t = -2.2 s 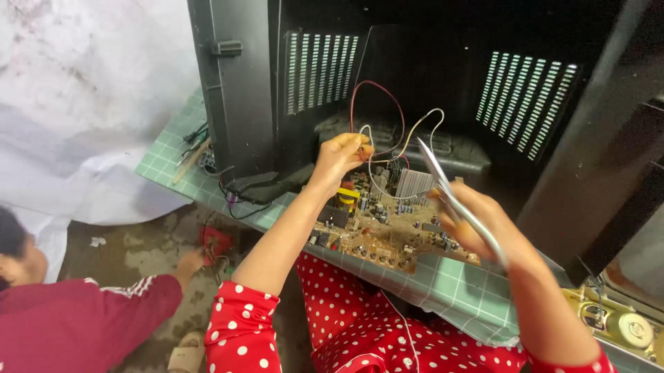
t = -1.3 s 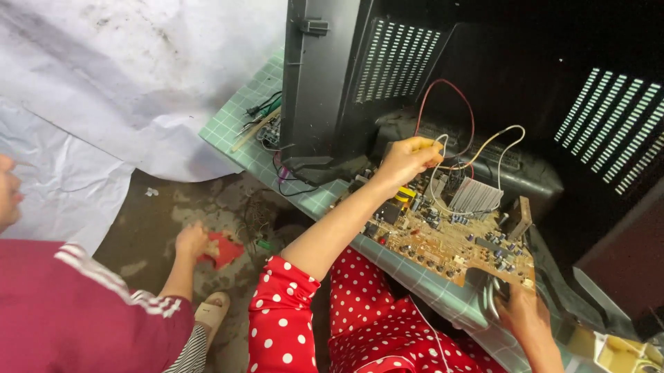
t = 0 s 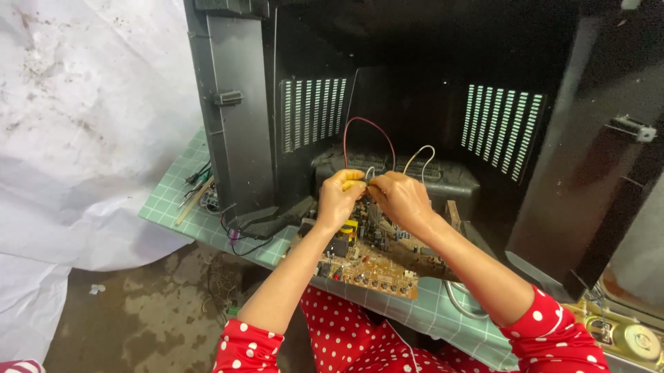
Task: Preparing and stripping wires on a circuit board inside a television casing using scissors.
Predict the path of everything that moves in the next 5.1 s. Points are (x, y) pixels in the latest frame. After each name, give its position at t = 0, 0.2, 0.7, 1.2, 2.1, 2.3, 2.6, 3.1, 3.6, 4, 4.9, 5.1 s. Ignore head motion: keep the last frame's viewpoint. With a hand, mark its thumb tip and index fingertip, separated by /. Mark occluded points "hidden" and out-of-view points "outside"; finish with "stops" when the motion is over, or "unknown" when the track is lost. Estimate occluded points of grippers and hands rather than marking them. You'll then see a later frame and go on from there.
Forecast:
bunch of red and white wires: (373, 174) (372, 170) (374, 171) (390, 168) (381, 174) (378, 176) (377, 176) stops
left hand: (365, 187)/(363, 175) (363, 186)/(361, 169) (364, 190)/(365, 184) (370, 187)/(368, 189) (364, 191)/(368, 188) (365, 188)/(366, 187) (363, 188)/(364, 189) (362, 191)/(369, 190) (364, 189)/(363, 191) (361, 189)/(367, 189) (371, 194)/(376, 191) (369, 193)/(373, 191)
right hand: (374, 188)/(376, 186) (377, 183)/(381, 189) (379, 184)/(381, 187) (380, 189)/(385, 189) (378, 187)/(382, 194) (378, 190)/(380, 195) (378, 192)/(380, 195) (377, 192)/(379, 198) (377, 193)/(381, 199) (377, 192)/(378, 199) (373, 192)/(380, 194) (372, 189)/(378, 191)

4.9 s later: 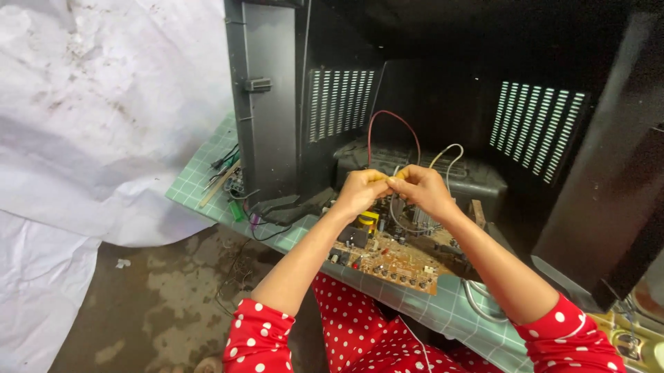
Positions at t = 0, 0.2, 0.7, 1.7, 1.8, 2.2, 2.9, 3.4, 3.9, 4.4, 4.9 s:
bunch of red and white wires: (395, 173) (393, 173) (397, 172) (412, 184) (407, 183) (396, 180) (399, 180) (399, 180) (398, 179) (396, 174) (398, 172)
left hand: (387, 185)/(392, 183) (384, 185)/(389, 183) (390, 184)/(392, 183) (389, 185)/(388, 181) (389, 185)/(388, 180) (391, 186)/(389, 178) (396, 189)/(393, 179) (391, 189)/(391, 176) (382, 176)/(388, 169) (385, 179)/(387, 178) (387, 179)/(390, 179)
right hand: (390, 183)/(396, 186) (389, 180)/(395, 183) (400, 179)/(400, 186) (502, 225)/(506, 217) (460, 212)/(458, 205) (405, 190)/(398, 181) (401, 188)/(398, 184) (400, 190)/(397, 187) (401, 189)/(401, 191) (401, 192)/(399, 179) (397, 186)/(398, 185)

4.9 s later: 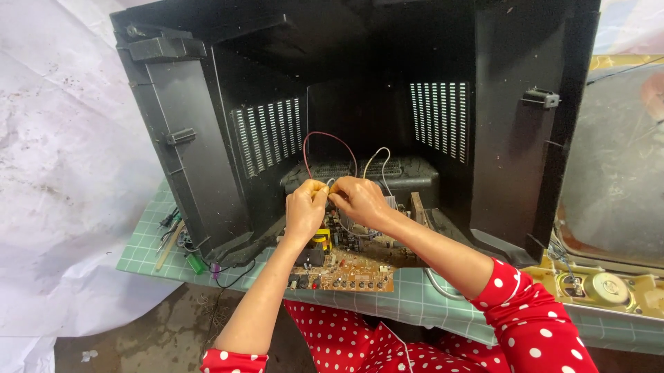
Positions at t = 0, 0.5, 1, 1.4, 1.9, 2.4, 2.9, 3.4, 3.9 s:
left hand: (323, 193)/(327, 192) (323, 191)/(325, 193) (321, 188)/(324, 187) (325, 188)/(321, 191) (325, 200)/(326, 204) (322, 205)/(317, 210) (325, 197)/(323, 192) (332, 196)/(331, 189) (334, 202)/(329, 188)

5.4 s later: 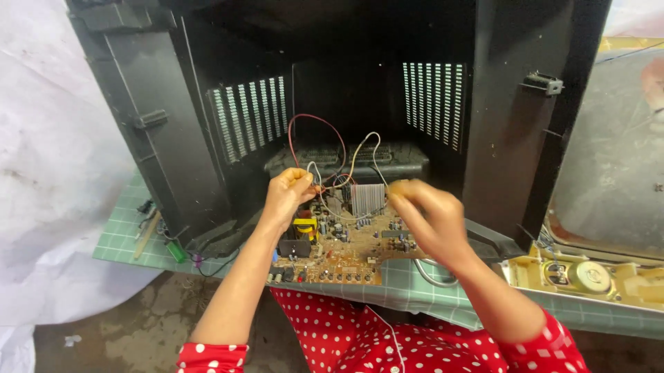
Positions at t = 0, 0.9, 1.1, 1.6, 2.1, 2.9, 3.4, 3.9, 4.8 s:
grey-handled scissors: (430, 274) (427, 273) (430, 283) (489, 271) (361, 202) (356, 204) stops
right hand: (390, 205)/(386, 201) (433, 273)/(435, 244) (443, 291)/(448, 260) (475, 285)/(454, 253) (375, 213)/(355, 208) (362, 203)/(350, 212) (357, 203)/(348, 213) (353, 208)/(357, 220) (351, 205)/(346, 215)

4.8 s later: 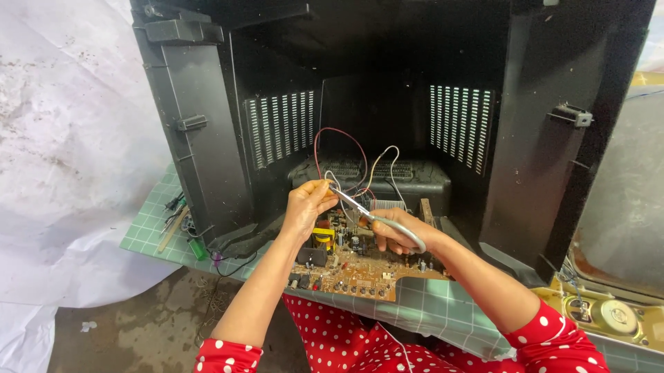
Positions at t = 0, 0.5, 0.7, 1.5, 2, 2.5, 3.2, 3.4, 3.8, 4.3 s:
grey-handled scissors: (373, 217) (384, 200) (365, 187) (366, 178) (367, 178) (490, 339) (432, 292) (434, 291) (438, 292) (444, 294)
bunch of red and white wires: (347, 186) (347, 190) (346, 187) (351, 193) (351, 192) (356, 195) (353, 195) (354, 194) (359, 195) (351, 192)
left hand: (326, 183)/(329, 183) (329, 183)/(330, 183) (340, 188)/(339, 187) (349, 196)/(353, 196) (349, 202)/(348, 196) (336, 194)/(339, 193) (335, 194)/(340, 197) (335, 196)/(343, 198) (342, 196)/(347, 196) (343, 200)/(347, 197)
right hand: (372, 220)/(365, 229) (370, 210)/(366, 196) (352, 201)/(357, 174) (353, 197)/(352, 172) (355, 195)/(358, 168) (475, 347)/(452, 313) (429, 289)/(432, 276) (436, 286)/(434, 268) (427, 299)/(418, 285) (356, 196)/(356, 194)

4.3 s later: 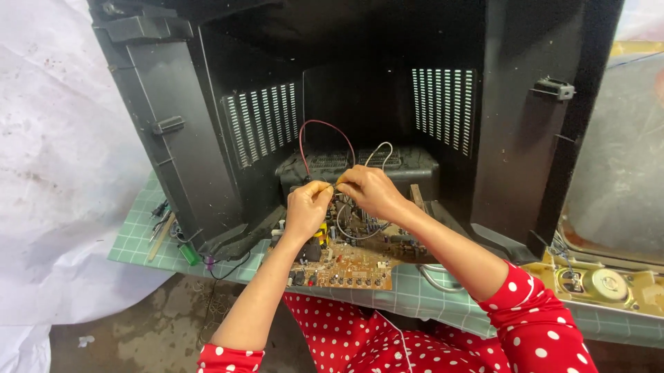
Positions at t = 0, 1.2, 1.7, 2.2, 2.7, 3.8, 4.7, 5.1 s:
right hand: (341, 187)/(341, 186) (342, 188)/(340, 185) (340, 185)/(341, 180) (338, 190)/(329, 182) (331, 192)/(335, 195) (334, 192)/(331, 184) (339, 200)/(340, 204) (340, 200)/(345, 207)

